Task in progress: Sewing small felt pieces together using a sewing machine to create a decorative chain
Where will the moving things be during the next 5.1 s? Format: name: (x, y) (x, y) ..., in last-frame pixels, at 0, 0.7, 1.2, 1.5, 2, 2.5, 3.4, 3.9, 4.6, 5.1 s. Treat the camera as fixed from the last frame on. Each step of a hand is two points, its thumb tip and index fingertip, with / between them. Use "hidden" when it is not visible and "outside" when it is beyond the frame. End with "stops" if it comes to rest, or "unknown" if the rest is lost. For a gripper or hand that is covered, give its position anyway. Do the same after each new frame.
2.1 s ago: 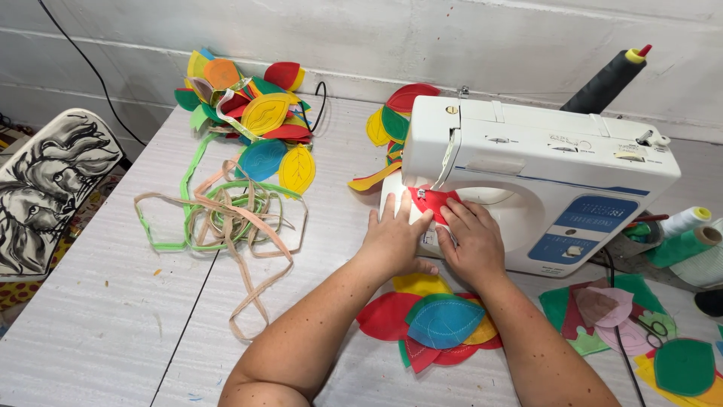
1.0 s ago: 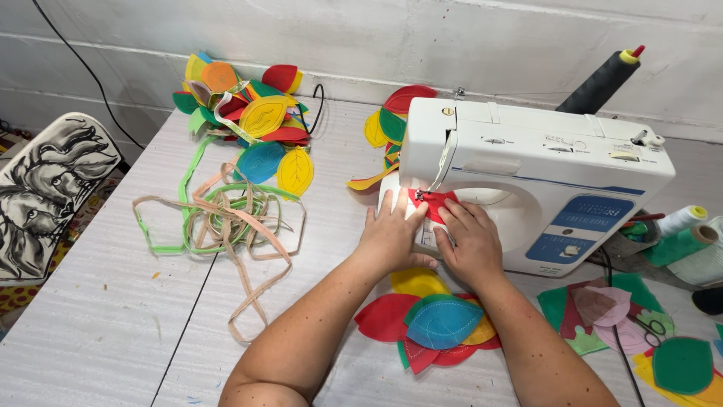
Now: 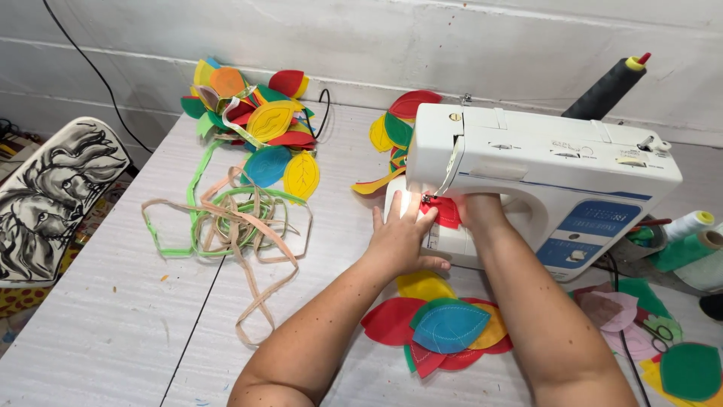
chain of colorful felt leaves: (438, 210) (410, 199) (416, 235) stops
left hand: (451, 267)/(436, 211) (409, 224)/(403, 214) (414, 228)/(412, 209) (425, 241)/(415, 211) (421, 241)/(414, 209) (418, 239)/(411, 209) (419, 239)/(411, 205) (420, 243)/(415, 215) stops
right hand: (459, 187)/(456, 180) (443, 202)/(442, 206) (441, 193)/(440, 199) (440, 195)/(436, 194) (436, 232)/(429, 215) (425, 244)/(420, 225) stops

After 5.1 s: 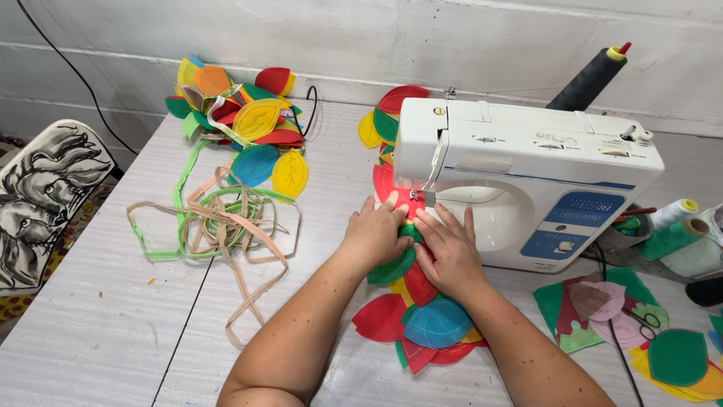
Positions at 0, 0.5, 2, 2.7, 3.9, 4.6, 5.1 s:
chain of colorful felt leaves: (408, 230) (408, 230) (409, 227) (409, 225) (411, 209) (411, 208) (407, 216)

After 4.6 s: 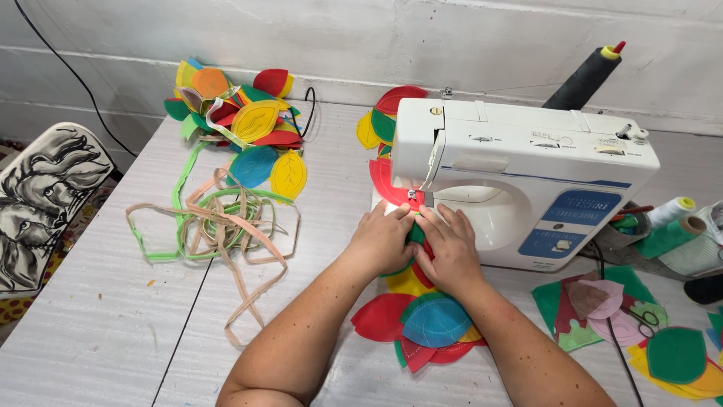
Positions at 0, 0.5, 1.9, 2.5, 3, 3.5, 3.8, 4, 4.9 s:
left hand: (415, 249)/(412, 216) (408, 239)/(404, 208) (406, 224)/(405, 200) (403, 221)/(404, 199) (401, 219)/(403, 196) (408, 218)/(404, 194) stops

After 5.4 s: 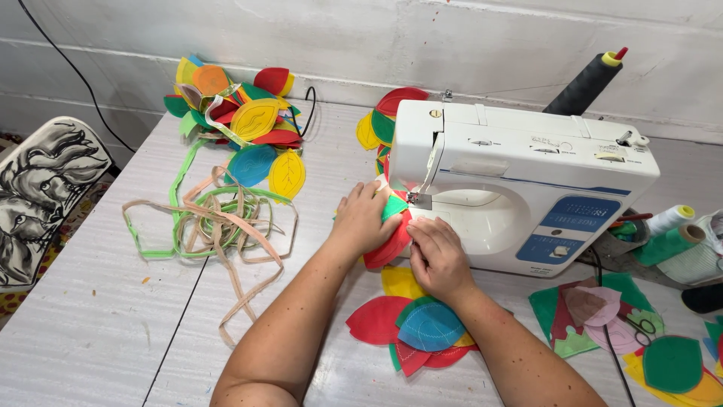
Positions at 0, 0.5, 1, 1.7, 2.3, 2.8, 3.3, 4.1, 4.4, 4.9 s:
chain of colorful felt leaves: (394, 211) (391, 205) (385, 196) (374, 197) stops
yellow felt leaf: (400, 283) (400, 283) (400, 283) (402, 281) (441, 244) (421, 241) (419, 243) (416, 241) stops
left hand: (400, 217)/(387, 191) (395, 239)/(393, 208) (368, 218)/(381, 195) (340, 218)/(348, 179) (334, 211)/(348, 175) (388, 241)/(402, 224) (394, 245)/(409, 222) stops
right hand: (411, 245)/(406, 228) (413, 247)/(404, 230) (450, 236)/(446, 229) (414, 295)/(421, 277) (455, 244)/(454, 232) (439, 248)/(435, 247) (444, 252)/(421, 230) (419, 225)/(418, 210) stops

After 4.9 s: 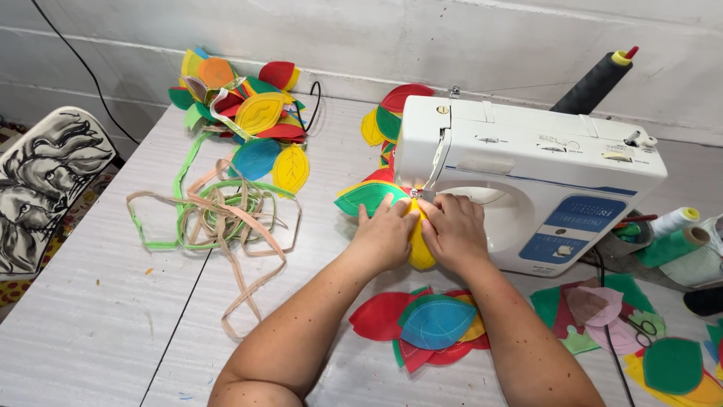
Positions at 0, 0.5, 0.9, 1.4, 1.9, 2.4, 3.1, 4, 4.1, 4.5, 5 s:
chain of colorful felt leaves: (374, 193) (372, 191) (372, 190) (374, 182) (373, 180) (373, 179) (374, 174) (377, 161) stops
yellow felt leaf: (419, 237) (417, 236) (418, 235) (416, 234) (415, 233) (415, 232) (412, 230) (408, 225) (408, 224) (407, 220) (405, 214)
left hand: (402, 241)/(417, 215) (404, 239)/(416, 215) (405, 236)/(413, 215) (406, 231)/(409, 213) (408, 230)/(409, 211) (409, 230)/(409, 211) (408, 225)/(405, 210) (403, 220)/(401, 206) (400, 219)/(400, 204) stops
right hand: (424, 221)/(422, 206) (423, 221)/(423, 205) (422, 220)/(422, 206) (419, 221)/(421, 206) (418, 221)/(422, 205) (418, 221)/(422, 204) (419, 223)/(423, 210) (417, 225)/(418, 210) (416, 226)/(419, 212) (414, 228)/(416, 213) (412, 232)/(410, 211)

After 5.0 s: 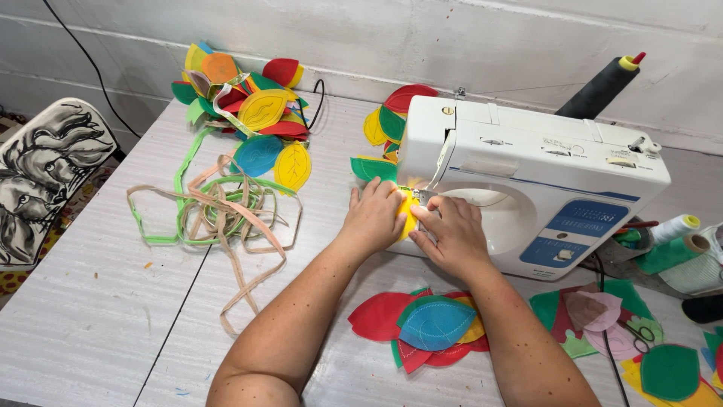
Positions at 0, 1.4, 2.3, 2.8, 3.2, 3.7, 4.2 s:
yellow felt leaf: (407, 214) (404, 204) (404, 203) (402, 202) stops
left hand: (404, 216)/(398, 202) (398, 210)/(397, 199) (397, 208)/(398, 199) (395, 210)/(397, 208) (386, 217)/(395, 211) stops

